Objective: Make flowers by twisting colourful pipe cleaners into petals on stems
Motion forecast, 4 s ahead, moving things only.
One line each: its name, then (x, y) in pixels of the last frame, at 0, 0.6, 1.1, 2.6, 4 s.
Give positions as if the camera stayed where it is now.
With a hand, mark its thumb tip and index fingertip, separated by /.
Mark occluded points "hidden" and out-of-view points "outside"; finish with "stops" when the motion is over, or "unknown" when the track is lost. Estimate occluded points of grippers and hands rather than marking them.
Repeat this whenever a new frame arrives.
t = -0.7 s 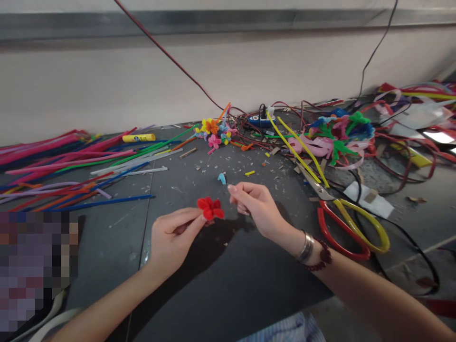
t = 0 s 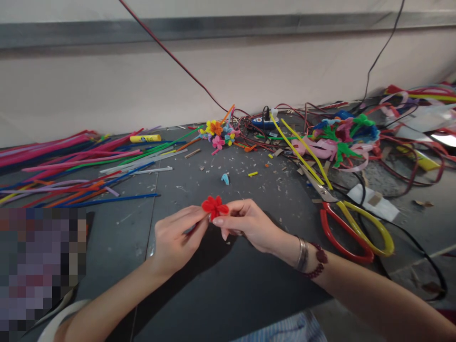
red pipe cleaner flower: (214, 207) (212, 206) (214, 211) (218, 213) (234, 202)
left hand: (205, 218)/(214, 216) (204, 216)/(212, 215) (209, 215)/(217, 216) (213, 220)/(216, 215) (234, 225)/(238, 231)
right hand: (216, 222)/(220, 230) (219, 213)/(220, 219) (225, 202)/(224, 208) (225, 202)/(231, 212) (229, 213)/(226, 206)

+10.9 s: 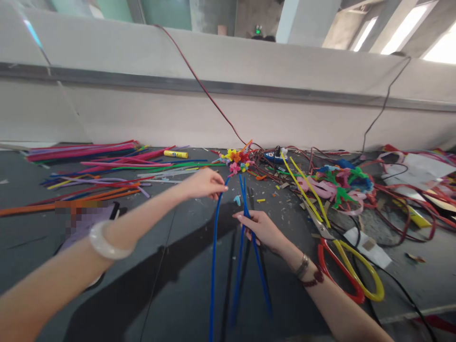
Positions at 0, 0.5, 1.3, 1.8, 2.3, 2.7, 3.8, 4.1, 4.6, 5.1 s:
blue pipe cleaner: (258, 258) (274, 261) (177, 259) (236, 215) (234, 218) (237, 220) (235, 229) (239, 222) (237, 218) (236, 216)
right hand: (239, 217)/(234, 218) (242, 214)/(244, 220) (244, 218)/(239, 220) (238, 221)/(236, 219) (240, 224)/(232, 222) (239, 224)/(235, 217) (233, 231)/(237, 232) (239, 216)/(239, 219) (237, 222)/(234, 221) (240, 220)/(234, 218)

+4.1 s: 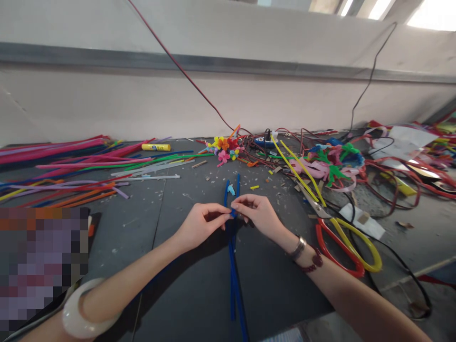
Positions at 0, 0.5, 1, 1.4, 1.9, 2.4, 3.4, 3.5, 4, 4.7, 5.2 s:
blue pipe cleaner: (232, 213) (230, 208) (228, 207) (229, 209) (227, 210) (190, 252) (244, 255) (246, 258) (257, 259) (253, 255) (258, 254)
left hand: (232, 219)/(234, 219) (227, 215)/(231, 215) (229, 216)/(231, 218) (227, 212)/(229, 213) (228, 210)/(227, 218) (227, 211)/(229, 209) (228, 213)/(226, 214) (227, 211)/(225, 212) (227, 207)/(221, 213) (227, 209)/(220, 213) (226, 208)/(227, 204)
right hand: (231, 207)/(232, 210) (231, 213)/(227, 213) (233, 210)/(226, 209) (234, 211)/(227, 212) (235, 212)/(228, 208) (236, 206)/(232, 210) (228, 212)/(222, 220) (227, 215)/(221, 218) (230, 217)/(226, 215) (225, 218)/(228, 223) (228, 216)/(230, 220)

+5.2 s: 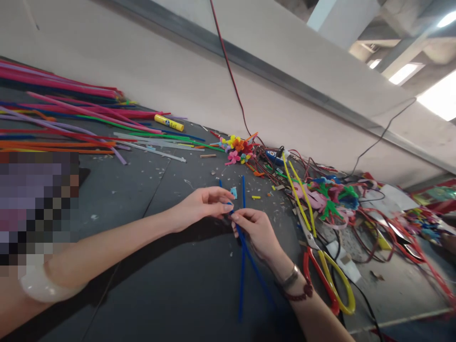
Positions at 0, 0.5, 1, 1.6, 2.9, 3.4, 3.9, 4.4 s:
blue pipe cleaner: (253, 266) (256, 264) (256, 268) (197, 264) (193, 251) (192, 251) (187, 262) (187, 260)
red and yellow scissors: (313, 247) (313, 247) (313, 247) (313, 247) hidden (295, 277) (276, 278) (282, 267)
left hand: (232, 209)/(233, 205) (231, 209)/(230, 204) (231, 206)/(230, 201) (241, 225)/(242, 239) (234, 212)/(235, 219) (235, 217)/(239, 226) (240, 227)/(240, 240) (239, 231)/(240, 242)
right hand: (230, 217)/(229, 222) (230, 220)/(228, 224) (230, 220)/(230, 223) (263, 224)/(259, 221) unknown

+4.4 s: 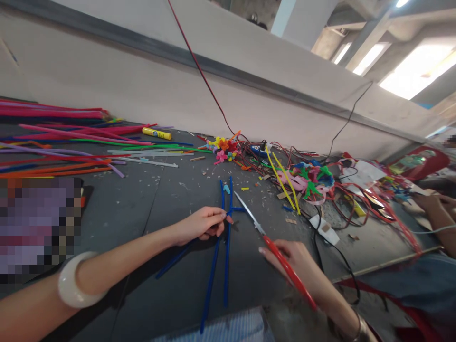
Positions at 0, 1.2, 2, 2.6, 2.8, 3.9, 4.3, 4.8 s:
blue pipe cleaner: (190, 245) (223, 207) (224, 205) (224, 209) (226, 210) (224, 204) stops
red and yellow scissors: (265, 237) (295, 220) stops
left hand: (229, 216)/(232, 225) (225, 211)/(228, 215) (223, 204)/(221, 214) (225, 207)/(225, 220) (227, 212)/(231, 220) (221, 210)/(224, 210) (220, 212)/(226, 212) (222, 209)/(223, 211)
right hand: (258, 252)/(274, 270) (226, 205)/(221, 206) (231, 208)/(227, 195) (227, 208)/(223, 208) (229, 207)/(227, 210) (225, 207)/(221, 206) (227, 207)/(222, 211) (225, 206)/(219, 208)

